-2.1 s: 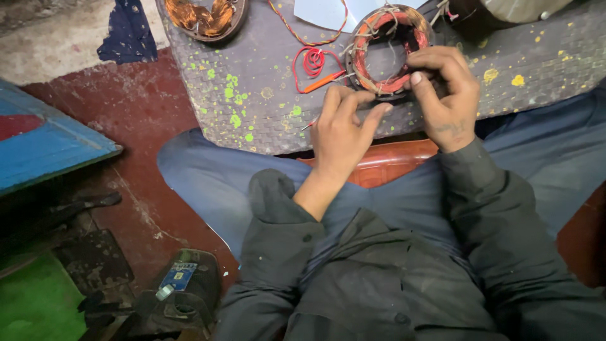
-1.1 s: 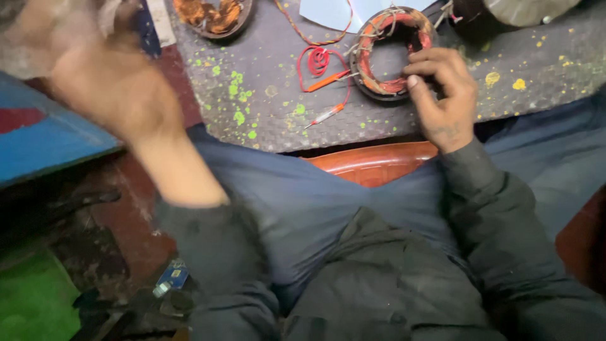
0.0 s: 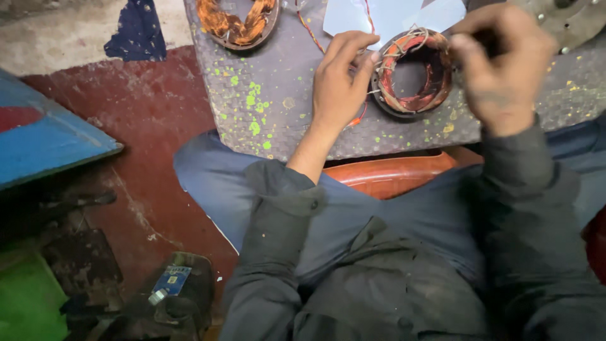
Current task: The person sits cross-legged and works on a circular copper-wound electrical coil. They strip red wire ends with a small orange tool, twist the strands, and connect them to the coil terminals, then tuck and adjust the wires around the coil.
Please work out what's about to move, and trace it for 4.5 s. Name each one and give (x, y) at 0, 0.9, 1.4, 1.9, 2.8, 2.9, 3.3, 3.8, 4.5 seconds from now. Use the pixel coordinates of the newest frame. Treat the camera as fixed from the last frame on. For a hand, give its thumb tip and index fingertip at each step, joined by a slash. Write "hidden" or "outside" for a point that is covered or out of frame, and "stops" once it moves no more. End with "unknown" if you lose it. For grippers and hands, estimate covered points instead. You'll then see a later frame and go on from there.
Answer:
red-wound circular stator coil: (414, 74) (424, 63) (423, 64) (417, 62) stops
piece of pale binding string: hidden hidden hidden hidden (390, 48) (375, 47) outside (226, 54) (226, 54)
left hand: (376, 57)/(376, 40) (397, 27)/(394, 17) (404, 56)/(398, 50) (330, 10)/outside (386, 43)/(383, 31) (381, 30)/(379, 31) outside/(163, 4) (374, 58)/(380, 39) (371, 57)/(369, 52)
right hand: (460, 37)/(466, 37) (398, 113)/(414, 92) (394, 118)/(416, 102) (393, 112)/(412, 96) stops

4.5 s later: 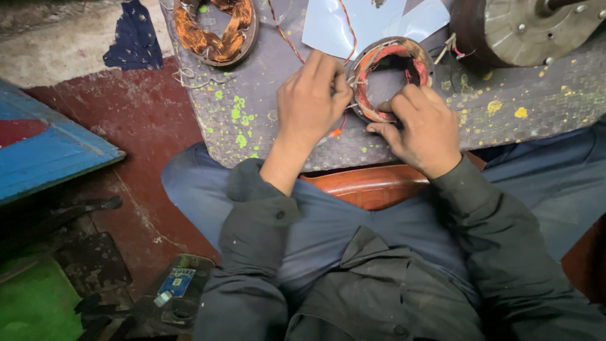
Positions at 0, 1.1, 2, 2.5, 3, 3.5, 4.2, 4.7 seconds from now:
left hand: (344, 77)/(340, 73) (362, 105)/(362, 98) (314, 59)/(313, 35) (341, 82)/(337, 77) (346, 83)/(350, 73) (311, 67)/(326, 38) (346, 88)/(345, 65) (318, 57)/(311, 51)

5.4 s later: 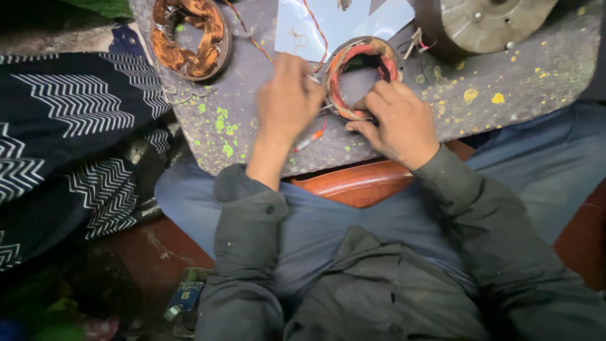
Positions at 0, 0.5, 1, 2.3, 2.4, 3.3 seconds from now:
left hand: (308, 78)/(303, 68) (312, 66)/(315, 43) (339, 62)/(334, 51) (329, 117)/(325, 112) (330, 117)/(326, 111) (335, 116)/(324, 105)
right hand: (348, 128)/(364, 110) (348, 128)/(362, 112) (348, 127)/(362, 110) (415, 103)/(416, 96) (413, 102)/(418, 99) (432, 143)/(426, 143)

